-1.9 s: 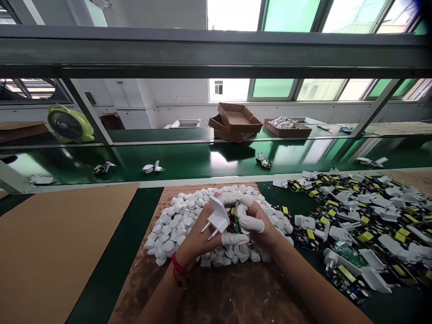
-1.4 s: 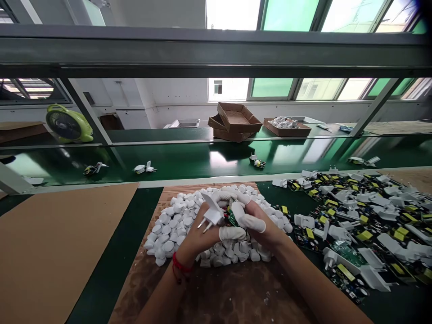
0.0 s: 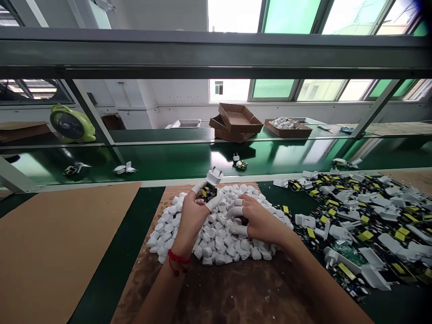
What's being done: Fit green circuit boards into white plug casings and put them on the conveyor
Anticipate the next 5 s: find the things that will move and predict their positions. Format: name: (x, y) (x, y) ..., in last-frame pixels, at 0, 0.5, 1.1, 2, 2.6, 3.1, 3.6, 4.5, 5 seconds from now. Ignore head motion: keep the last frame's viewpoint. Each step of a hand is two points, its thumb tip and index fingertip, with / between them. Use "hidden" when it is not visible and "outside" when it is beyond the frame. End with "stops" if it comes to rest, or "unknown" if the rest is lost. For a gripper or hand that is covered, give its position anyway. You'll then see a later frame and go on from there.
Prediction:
green circuit board with white plug: (210, 188) (213, 190) (240, 227) (247, 245) (242, 243) (243, 244) (245, 246) (245, 248) (245, 250)
left hand: (222, 197)/(210, 181) (226, 201)/(215, 183) (243, 249)/(245, 199) (239, 275)/(239, 186) (237, 282)/(243, 188) unknown
right hand: (238, 226)/(233, 226) (233, 222)/(233, 226) (256, 194)/(253, 187) (260, 237)/(243, 225) (255, 243)/(250, 232) unknown

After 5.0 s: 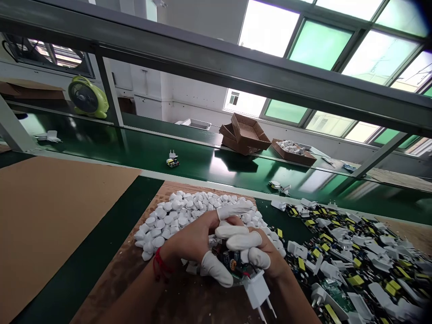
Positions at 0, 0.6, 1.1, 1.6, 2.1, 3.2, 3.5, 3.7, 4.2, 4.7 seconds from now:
green circuit board with white plug: (240, 266) (231, 228) (235, 227) (236, 232) (236, 232) (213, 188) stops
left hand: (231, 301)/(252, 207) (235, 250)/(231, 187) (237, 249)/(233, 189) (236, 248)/(236, 191) (235, 240)/(241, 190) (241, 226)/(243, 204) (240, 226)/(242, 205) (241, 239)/(246, 217) (241, 250)/(245, 238) (243, 259)/(247, 240)
right hand: (253, 258)/(229, 261) (238, 218)/(236, 211) (239, 220)/(239, 213) (243, 220)/(238, 220) (233, 237)/(228, 219) (279, 203)/(264, 187) (272, 199)/(268, 193) (274, 213)/(271, 207) (247, 203)/(239, 205) (229, 188)/(224, 188)

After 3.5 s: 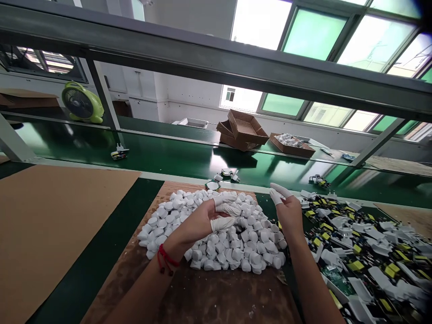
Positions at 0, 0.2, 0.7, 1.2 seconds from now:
left hand: (239, 221)/(241, 200) (241, 233)/(245, 211) (242, 243)/(246, 232) (243, 252)/(247, 234)
right hand: (270, 193)/(267, 187) (274, 207)/(271, 201) (247, 199)/(239, 201) (228, 185)/(224, 185)

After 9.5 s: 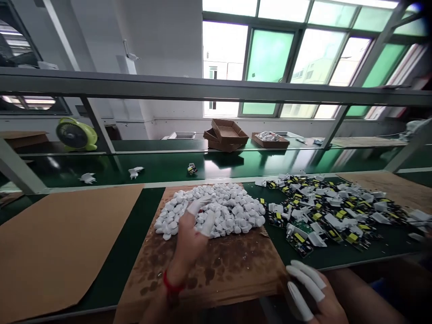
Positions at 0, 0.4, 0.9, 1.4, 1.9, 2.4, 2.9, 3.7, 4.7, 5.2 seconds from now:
green circuit board with white plug: hidden (276, 217) (272, 217) (253, 178) (218, 182) (207, 180) (207, 183) (192, 183) (205, 182) (201, 181)
left hand: (214, 213)/(213, 198) (230, 189)/(233, 191) (220, 186)/(225, 184) (224, 184)/(226, 194) (212, 178)/(211, 180) (200, 175)/(201, 173) (203, 181)/(196, 175) (186, 185)/(189, 177) (199, 179)/(208, 176) (195, 177)/(203, 175)

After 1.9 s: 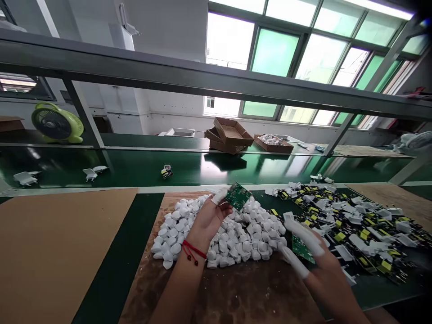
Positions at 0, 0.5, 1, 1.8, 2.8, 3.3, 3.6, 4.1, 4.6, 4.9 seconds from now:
green circuit board with white plug: (237, 196) (221, 191) (221, 195) (200, 193) (219, 193) (213, 192) (212, 192) (211, 191) (224, 196) (231, 203)
left hand: (228, 190)/(226, 192) (212, 184)/(212, 181) (215, 192)/(205, 184) (193, 195)/(195, 184) (210, 189)/(222, 186) (205, 186)/(215, 185) (202, 187)/(214, 185) (202, 187)/(213, 185) (217, 188)/(228, 188) (231, 194)/(239, 195)
right hand: (289, 248)/(286, 224) (329, 272)/(314, 258) (234, 227)/(227, 228) (230, 229)/(222, 230) (226, 244)/(220, 243) (223, 245)/(220, 243) (219, 242)/(219, 246) (222, 246)/(220, 250) (247, 198)/(246, 191) (237, 202)/(234, 201)

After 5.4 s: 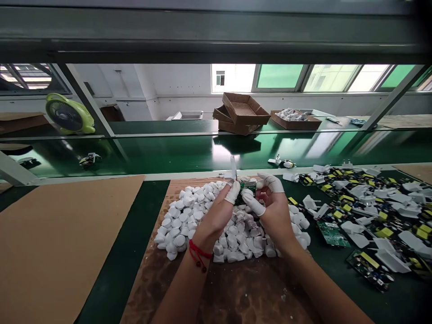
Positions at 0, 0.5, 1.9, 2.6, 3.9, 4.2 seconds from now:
green circuit board with white plug: (246, 190) (251, 192) (245, 193) (248, 193) (249, 199) (250, 199)
left hand: (238, 181)/(248, 178) (247, 184)/(256, 175) (263, 195)/(252, 190) (259, 189)/(257, 191) (264, 200)/(262, 191) (259, 195)/(256, 192)
right hand: (243, 195)/(254, 176) (251, 193)/(247, 185) (241, 199)/(238, 185) (247, 191)/(239, 186) (254, 188)/(247, 188) (256, 188)/(248, 195)

